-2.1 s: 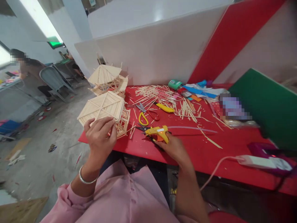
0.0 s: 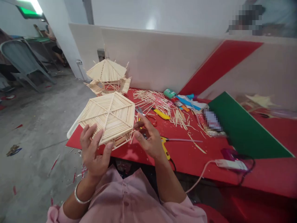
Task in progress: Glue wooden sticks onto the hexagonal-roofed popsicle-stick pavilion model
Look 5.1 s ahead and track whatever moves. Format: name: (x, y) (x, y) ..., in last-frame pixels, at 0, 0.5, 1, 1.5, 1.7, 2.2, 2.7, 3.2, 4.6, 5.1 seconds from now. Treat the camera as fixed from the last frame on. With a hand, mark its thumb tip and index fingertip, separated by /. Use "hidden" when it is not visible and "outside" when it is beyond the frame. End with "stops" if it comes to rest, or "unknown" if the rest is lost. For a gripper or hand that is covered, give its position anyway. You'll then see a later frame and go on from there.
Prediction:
thin wooden stick: hidden hidden hidden (158, 92) (164, 75) (117, 62) (117, 137) (114, 133) stops
right hand: (138, 129)/(138, 116) (145, 122)/(146, 121) (145, 112)/(146, 108) (149, 99)/(150, 95) (164, 82)/(163, 85) (130, 133)/(128, 132) (133, 134)/(130, 135) (166, 145)/(166, 143) (134, 128)/(129, 124) (136, 130)/(129, 125)

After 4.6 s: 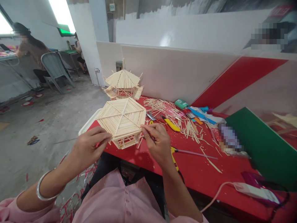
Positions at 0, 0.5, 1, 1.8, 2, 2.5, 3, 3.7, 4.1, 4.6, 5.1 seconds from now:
yellow hot glue gun: (173, 151) (173, 151) (173, 151) (173, 151) (173, 151) (169, 151) (182, 140) stops
black and yellow cutting pliers: (156, 144) (156, 144) (156, 144) (156, 144) (156, 144) (156, 144) (156, 144) (158, 146) (180, 168) (170, 161) (173, 164)
thin wooden stick: (127, 132) (126, 132) (127, 132) (127, 134) (132, 137) (169, 147) (168, 145) (169, 141) (165, 137) (170, 141) (170, 143)
left hand: (108, 137)/(114, 139) (107, 138)/(113, 140) (109, 138)/(113, 139) (109, 137)/(111, 140) (109, 148)/(114, 148) (160, 154)/(156, 157) (160, 153)/(156, 156) (162, 149)/(158, 151) (158, 145)/(158, 148) (159, 149)/(160, 155) (161, 151)/(161, 158)
right hand: (144, 130)/(140, 126) (146, 132)/(140, 127) (146, 133)/(139, 127) (147, 134)/(142, 125) (165, 140)/(162, 130) (166, 147)/(165, 140) (194, 148)/(185, 145) (163, 156)/(164, 145) (185, 182)/(172, 161) (170, 172)/(167, 158) (178, 180)/(168, 161)

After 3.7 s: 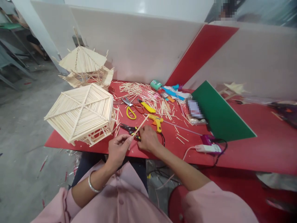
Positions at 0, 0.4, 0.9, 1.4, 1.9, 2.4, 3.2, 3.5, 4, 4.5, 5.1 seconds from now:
black and yellow cutting pliers: (134, 131) (152, 149) (143, 145) (146, 147) (149, 150) (147, 150) (138, 137) stops
thin wooden stick: (140, 126) (136, 122) (141, 126) (142, 128) (139, 128) (133, 132) (109, 129) (93, 128) (93, 127) (92, 129) hidden
left hand: (133, 136)/(131, 138) (129, 133)/(131, 135) (131, 136)/(132, 142) (133, 138)/(134, 145) (133, 137)/(134, 139) (129, 125)/(135, 128) (80, 139)/(83, 147) (74, 130)/(72, 137) (84, 128)/(78, 137) (78, 131)/(84, 134) (80, 130)/(81, 133)
right hand: (139, 139)/(140, 129) (157, 159)/(146, 143) (144, 154)/(141, 141) (152, 159)/(142, 144) (153, 163)/(144, 150) (155, 168)/(141, 158) (133, 141)/(138, 128) (114, 128)/(106, 122) (103, 126)/(96, 121) (101, 127)/(93, 123) (145, 124)/(142, 117)

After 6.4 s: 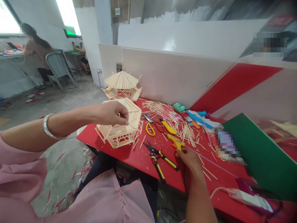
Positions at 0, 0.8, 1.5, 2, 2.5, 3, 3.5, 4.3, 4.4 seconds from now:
yellow hot glue gun: hidden (164, 125) (135, 122) (140, 121) (149, 120) (158, 120) (164, 120) (165, 122) (166, 123)
thin wooden stick: (129, 125) (112, 115) (111, 117) (114, 117) (119, 121) (125, 126) (130, 129) stops
left hand: (126, 124)/(123, 125) (109, 116)/(108, 118) (108, 117)/(108, 120) (111, 118)/(110, 119) (116, 121)/(116, 122) (120, 124)/(121, 126) (122, 128)/(123, 131) stops

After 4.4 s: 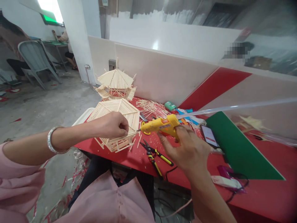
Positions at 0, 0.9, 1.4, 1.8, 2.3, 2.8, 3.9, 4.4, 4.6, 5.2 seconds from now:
yellow hot glue gun: (166, 125) (164, 125) (163, 126) (163, 125) (162, 128) (140, 132) (166, 130) (164, 132) (164, 133) (172, 134)
thin wooden stick: (132, 134) (128, 136) (127, 136) (127, 135) (126, 137) hidden hidden hidden hidden hidden
left hand: (122, 134)/(123, 137) (117, 137)/(115, 137) (116, 137)/(114, 137) (115, 135)/(115, 138) (118, 133)/(117, 136) (100, 147)/(100, 138) (100, 147)/(101, 141) (102, 149)/(103, 144) (103, 149)/(104, 145) (104, 152)/(104, 148)
right hand: (160, 132)/(172, 126) (158, 133)/(170, 129) (158, 133)/(169, 129) (157, 132)/(169, 129) (154, 135)/(166, 132) (135, 139)/(143, 132) (155, 136)/(167, 141) (157, 138)/(166, 143) (157, 138)/(167, 143) (162, 140)/(172, 144)

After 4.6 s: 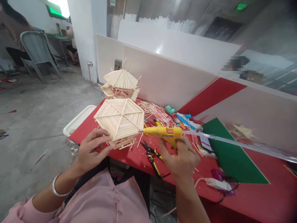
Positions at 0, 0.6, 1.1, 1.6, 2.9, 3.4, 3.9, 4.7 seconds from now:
yellow hot glue gun: (168, 133) (175, 136) (170, 147) stops
thin wooden stick: hidden hidden hidden hidden (188, 143) (148, 139) (158, 126) (108, 126)
left hand: (110, 145)/(112, 140) (111, 147)/(113, 143) (144, 171)/(147, 172) (108, 150)/(105, 151) unknown
right hand: (161, 138)/(171, 143) (166, 140)/(175, 144) (174, 156)/(172, 155) unknown

